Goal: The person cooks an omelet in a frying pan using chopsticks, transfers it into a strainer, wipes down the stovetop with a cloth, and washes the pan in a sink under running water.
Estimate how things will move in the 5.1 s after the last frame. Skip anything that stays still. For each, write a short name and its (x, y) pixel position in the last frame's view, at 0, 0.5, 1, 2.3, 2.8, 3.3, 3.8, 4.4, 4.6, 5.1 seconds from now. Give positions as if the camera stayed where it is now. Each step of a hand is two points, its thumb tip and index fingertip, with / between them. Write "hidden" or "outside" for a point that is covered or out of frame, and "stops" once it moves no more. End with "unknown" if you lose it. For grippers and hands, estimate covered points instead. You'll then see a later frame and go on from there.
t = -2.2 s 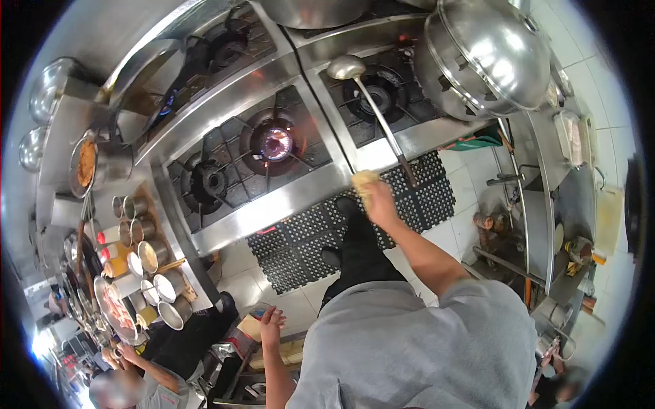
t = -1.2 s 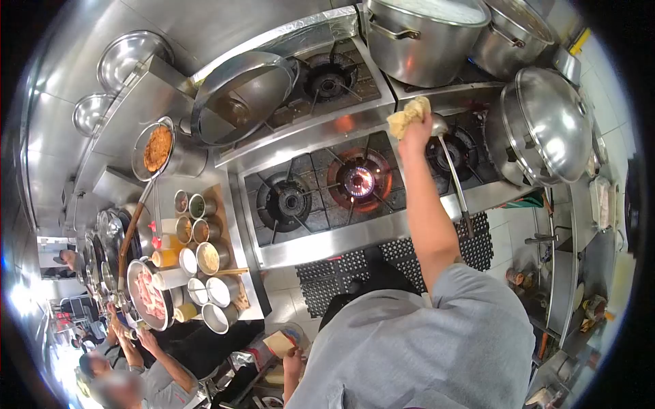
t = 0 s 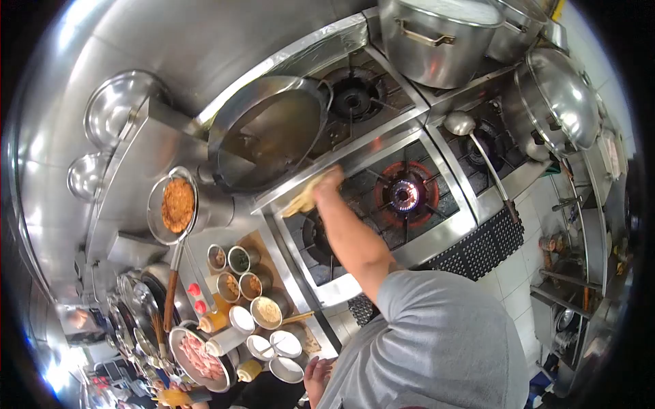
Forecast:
yellow cloth: (306, 197) (359, 165) (406, 148) (286, 201) (285, 203) (298, 246) (281, 232) (290, 259) (314, 200) (297, 199)
left hand: (321, 363)/(320, 359) (321, 350)/(323, 343) (323, 347)/(323, 340) (309, 357)/(313, 350) (305, 377)/(308, 369) (285, 383)/(287, 372) (287, 386)/(289, 374) (284, 379)/(286, 365) (285, 377)/(289, 365) (278, 379)/(281, 367)
right hand: (334, 158)/(325, 153) (356, 150)/(344, 146) (421, 127)/(415, 126) (290, 192)/(297, 185) (280, 199)/(280, 195) (297, 259)/(298, 254) (275, 224)/(279, 225) (289, 258)/(284, 255) (321, 200)/(317, 191) (296, 186)/(289, 181)

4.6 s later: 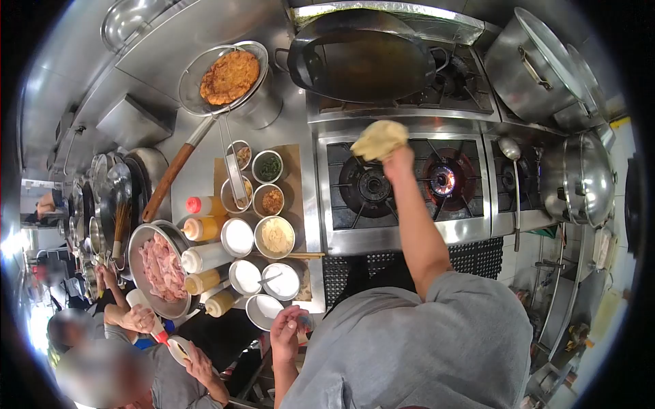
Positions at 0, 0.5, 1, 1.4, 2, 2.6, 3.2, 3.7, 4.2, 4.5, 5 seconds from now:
yellow cloth: (379, 140) (352, 135) (325, 172) (329, 230) (346, 241) (493, 229) (428, 362) outside outside stops
left hand: (293, 322)/(296, 307) (283, 323)/(286, 307) (284, 336)/(288, 319) (296, 356)/(296, 337) (374, 377)/(367, 361) (428, 394)/(421, 381) (436, 385)/(419, 390) outside (448, 360)/(443, 357) (415, 369)/(415, 368) (460, 333)/(450, 332)
right hand: (393, 143)/(390, 133) (361, 121)/(355, 113) (316, 176)/(315, 176) (324, 233)/(320, 231) (363, 258)/(359, 247) (502, 240)/(499, 238) (432, 379)/(428, 371) (434, 354)/(432, 346) (498, 273)/(498, 270) (513, 275)/(513, 272) (520, 240)/(525, 232)

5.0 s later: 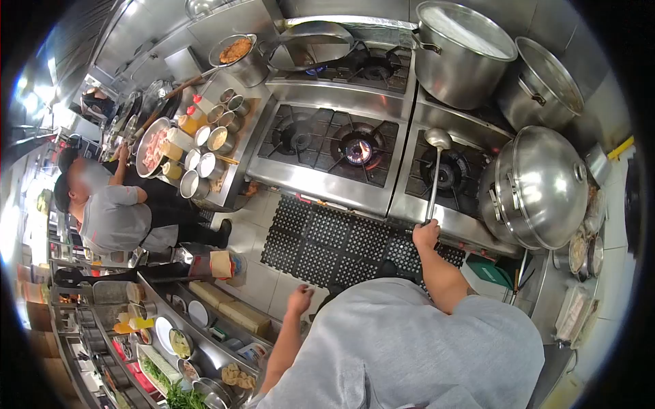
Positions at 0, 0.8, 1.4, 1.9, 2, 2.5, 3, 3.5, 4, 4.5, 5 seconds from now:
long steel ladle: (435, 179) (435, 180) (435, 180) (435, 180) (437, 184) (435, 332) outside (524, 386) (527, 380) (504, 384) (515, 392)
left hand: (312, 290)/(307, 286) (205, 131)/(210, 134) (198, 66)/(200, 64) (293, 201)/(296, 198) (298, 215)/(300, 212) (374, 255)/(371, 251) (511, 364)/(518, 357) (556, 363)/(558, 359) (546, 367)/(545, 368) (547, 365)/(546, 365) (521, 372)/(520, 368)
right hand: (421, 226)/(433, 223) (428, 294)/(427, 296) (385, 310)/(382, 311) (427, 226)/(435, 226) (430, 227)/(435, 225) (391, 376)/(393, 376) outside (521, 390)/(517, 392) (534, 386)/(530, 390) (502, 393)/(498, 396) outside

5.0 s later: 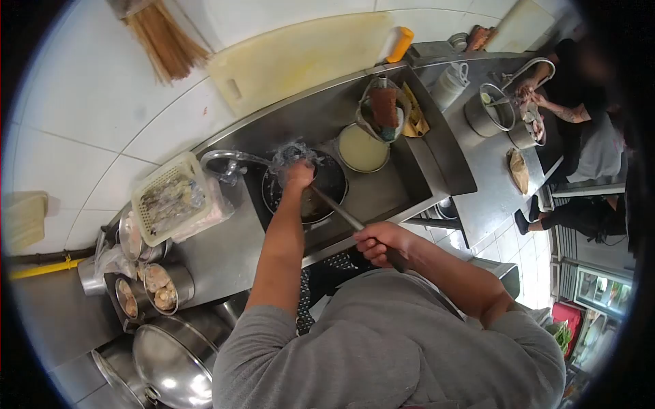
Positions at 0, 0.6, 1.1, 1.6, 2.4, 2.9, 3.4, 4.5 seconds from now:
long steel ladle: (336, 208) (345, 200) (357, 193) (354, 196) (391, 165) stops
black frying pan: (305, 188) (305, 188) (305, 188) (305, 188) (306, 187) (285, 211) (297, 202) (295, 205)
reddish-brown scouring pad: (384, 106) (384, 106) (384, 106) (384, 106) (384, 106) (322, 154) (301, 217) (330, 209)
left hand: (309, 166)/(307, 165) (300, 162)/(298, 164) (304, 154)/(305, 166) (311, 165)/(309, 165) (302, 234)/(288, 233) (269, 209)/(267, 211) (283, 250)/(267, 257) (289, 252)/(269, 257)
right hand: (356, 232)/(372, 235) (363, 224)/(372, 224) (408, 221)/(406, 212) (403, 210)/(396, 204) (405, 137)/(416, 124) (332, 153)/(331, 139) (308, 213)/(303, 210) (333, 215)/(326, 210)

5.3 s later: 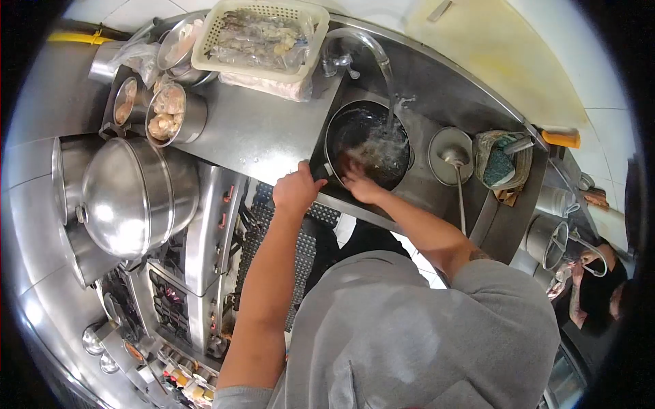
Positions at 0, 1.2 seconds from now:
reddish-brown scouring pad: (351, 167) (356, 153)
right hand: (346, 175)/(347, 157) (348, 160)/(354, 146)

